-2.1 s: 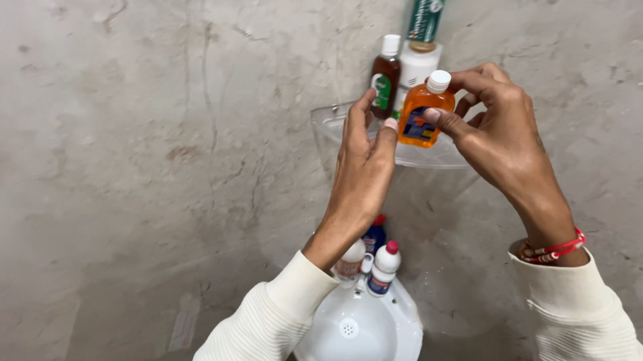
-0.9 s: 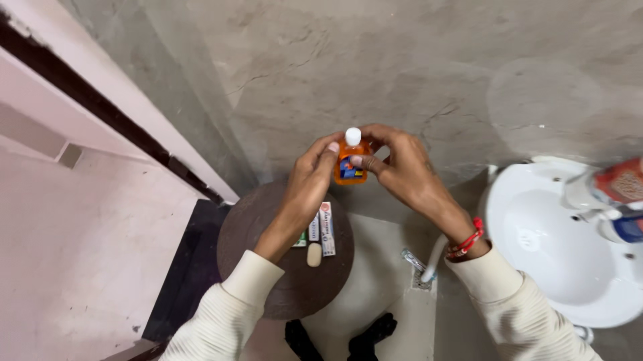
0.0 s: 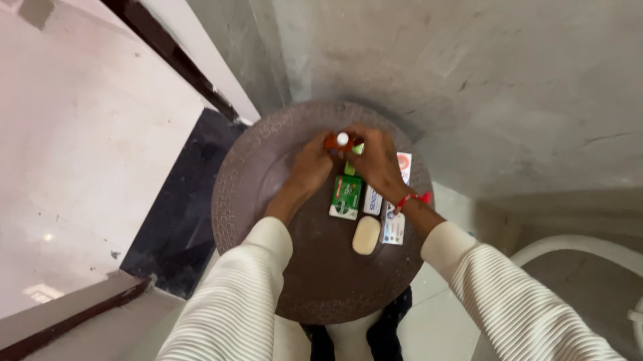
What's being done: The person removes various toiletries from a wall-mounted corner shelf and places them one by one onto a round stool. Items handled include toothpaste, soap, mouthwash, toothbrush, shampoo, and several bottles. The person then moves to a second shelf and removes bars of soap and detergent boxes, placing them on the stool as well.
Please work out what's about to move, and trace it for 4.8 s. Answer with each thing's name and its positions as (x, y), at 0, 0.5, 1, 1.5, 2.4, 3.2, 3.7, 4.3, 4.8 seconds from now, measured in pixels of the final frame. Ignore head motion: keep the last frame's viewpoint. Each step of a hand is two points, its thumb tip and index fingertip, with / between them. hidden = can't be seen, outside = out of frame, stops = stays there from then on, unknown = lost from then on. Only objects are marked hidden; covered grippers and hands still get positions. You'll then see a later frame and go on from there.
small orange bottle with white cap: (341, 142) (337, 143) (332, 158) stops
toothbrush in blue and white pack: (460, 247) (460, 247) (460, 247) (460, 247) (422, 242) (423, 249) (300, 192) (326, 149) (326, 149)
left hand: (333, 157)/(334, 136) (321, 155)/(327, 133) (323, 160)/(313, 131) (426, 247)/(426, 226) (413, 271)/(405, 256) (411, 271)/(410, 257) (295, 207)/(284, 194) (278, 167)/(266, 142) (441, 228)/(417, 166)
right hand: (342, 152)/(341, 135) (339, 152)/(340, 135) (347, 167)/(350, 143) (425, 238)/(426, 229) (423, 251)/(426, 236) (432, 239)/(430, 228) (325, 241)/(325, 223) (337, 248)/(336, 231) (506, 242)/(501, 196)

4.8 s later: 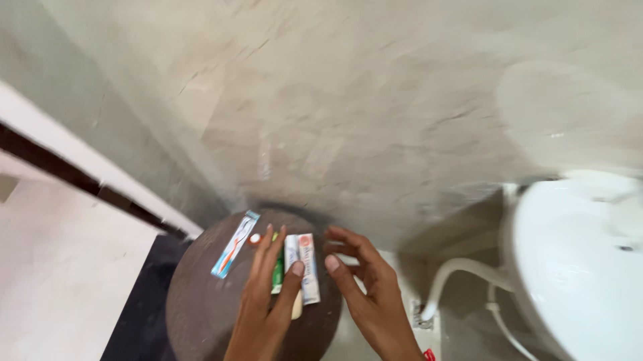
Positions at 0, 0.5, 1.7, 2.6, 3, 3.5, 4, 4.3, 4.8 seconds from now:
brown Dettol bottle with green label: hidden hidden hidden hidden hidden hidden (258, 169) (245, 204) (228, 256)
left hand: (296, 267)/(281, 231) outside unknown

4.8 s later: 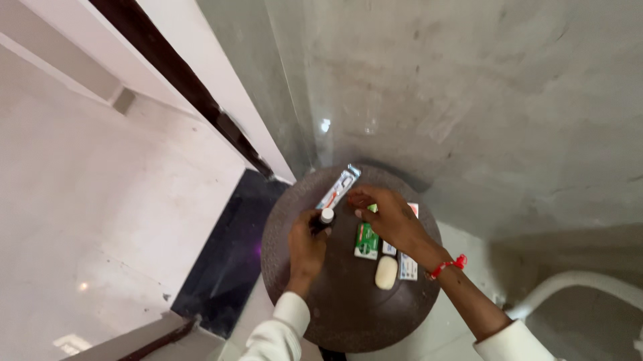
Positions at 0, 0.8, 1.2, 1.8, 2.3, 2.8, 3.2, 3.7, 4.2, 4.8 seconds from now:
brown Dettol bottle with green label: (321, 222) (330, 231) (328, 206) stops
left hand: (327, 227)/(321, 212) (327, 240)/(327, 219) (341, 249)/(320, 208) unknown
right hand: (357, 212)/(350, 194) (343, 251)/(342, 228) (359, 241)/(359, 217) unknown

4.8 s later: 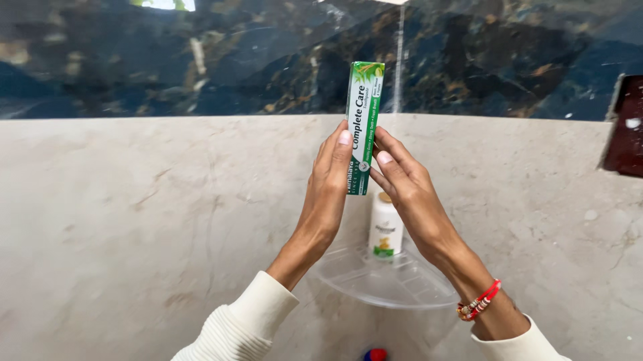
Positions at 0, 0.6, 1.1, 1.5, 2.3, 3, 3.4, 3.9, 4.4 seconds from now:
green and white Complete Care toothpaste box: (363, 128) (238, 215) outside outside outside outside outside outside outside
left hand: (342, 136)/(347, 123) (217, 233)/(220, 205) outside outside outside outside outside outside outside
right hand: (382, 155)/(374, 129) (264, 243)/(253, 209) outside outside outside outside outside outside outside

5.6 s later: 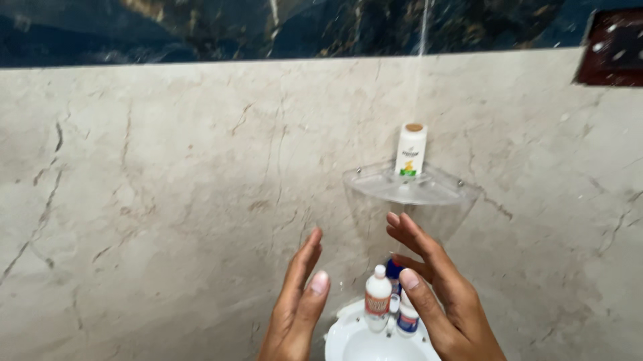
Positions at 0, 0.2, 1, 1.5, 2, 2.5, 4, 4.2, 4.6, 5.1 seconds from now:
white Pantene shampoo bottle with gold cap: (410, 152) (410, 152) (410, 152) (412, 144) (413, 136) (425, 115) outside outside outside outside
left hand: (318, 277)/(316, 235) (379, 233)/(369, 203) (394, 151)/(379, 140) (409, 153)/(397, 136) (413, 140)/(404, 120) (426, 103)/(413, 72) outside outside outside outside
right hand: (407, 273)/(405, 217) (450, 238)/(454, 188) (419, 163)/(427, 138) (413, 155)/(419, 133) (417, 142)/(423, 115) (424, 112)/(439, 75) outside/(150, 343) outside outside outside

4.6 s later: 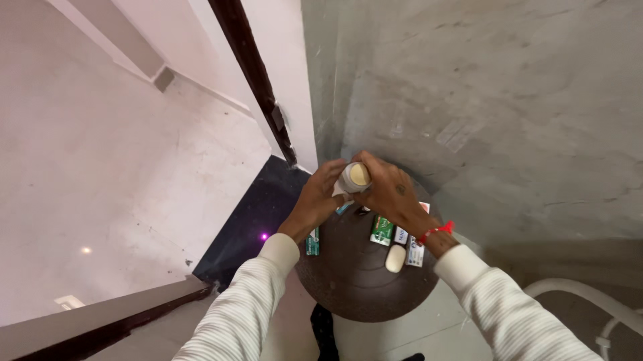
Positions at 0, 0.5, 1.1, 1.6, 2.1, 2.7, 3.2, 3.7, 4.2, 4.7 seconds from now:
white Pantene shampoo bottle with gold cap: (352, 179) (326, 176) (320, 182) (352, 213) hidden hidden hidden hidden hidden hidden
left hand: (349, 198)/(347, 165) (313, 215)/(309, 194) (315, 208)/(307, 187) (381, 170)/(355, 124) unknown
right hand: (351, 194)/(357, 164) (330, 185)/(334, 167) (327, 196)/(323, 165) (407, 175)/(435, 123) unknown

